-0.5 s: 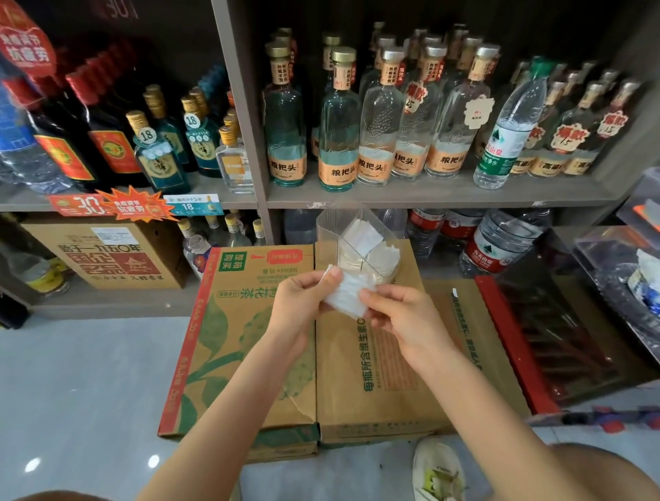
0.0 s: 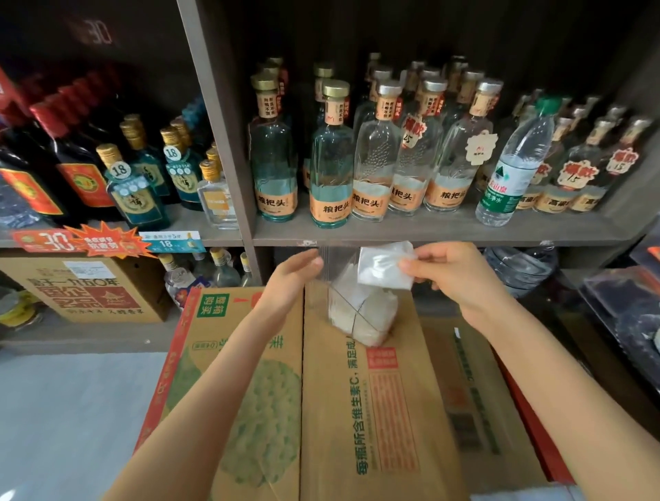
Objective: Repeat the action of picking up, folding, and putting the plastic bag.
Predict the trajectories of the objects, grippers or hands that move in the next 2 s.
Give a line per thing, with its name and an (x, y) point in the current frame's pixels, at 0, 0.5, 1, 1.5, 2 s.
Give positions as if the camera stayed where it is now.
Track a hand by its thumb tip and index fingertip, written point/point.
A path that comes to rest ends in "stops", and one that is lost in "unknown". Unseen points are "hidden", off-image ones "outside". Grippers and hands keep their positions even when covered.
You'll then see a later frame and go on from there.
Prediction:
folded white plastic bag: (386, 265) (355, 313) (359, 331) (362, 351) hidden
clear plastic container of folded bags: (359, 296) (367, 348) (343, 364) (359, 365) (355, 340)
left hand: (324, 261)/(317, 248) (350, 350)/(314, 312) (342, 390)/(317, 318) (361, 398)/(319, 321) (342, 359)/(304, 288)
right hand: (399, 263)/(399, 257) (368, 303)/(369, 303) (321, 354)/(337, 349) (358, 338)/(356, 334) (401, 336)/(402, 309)

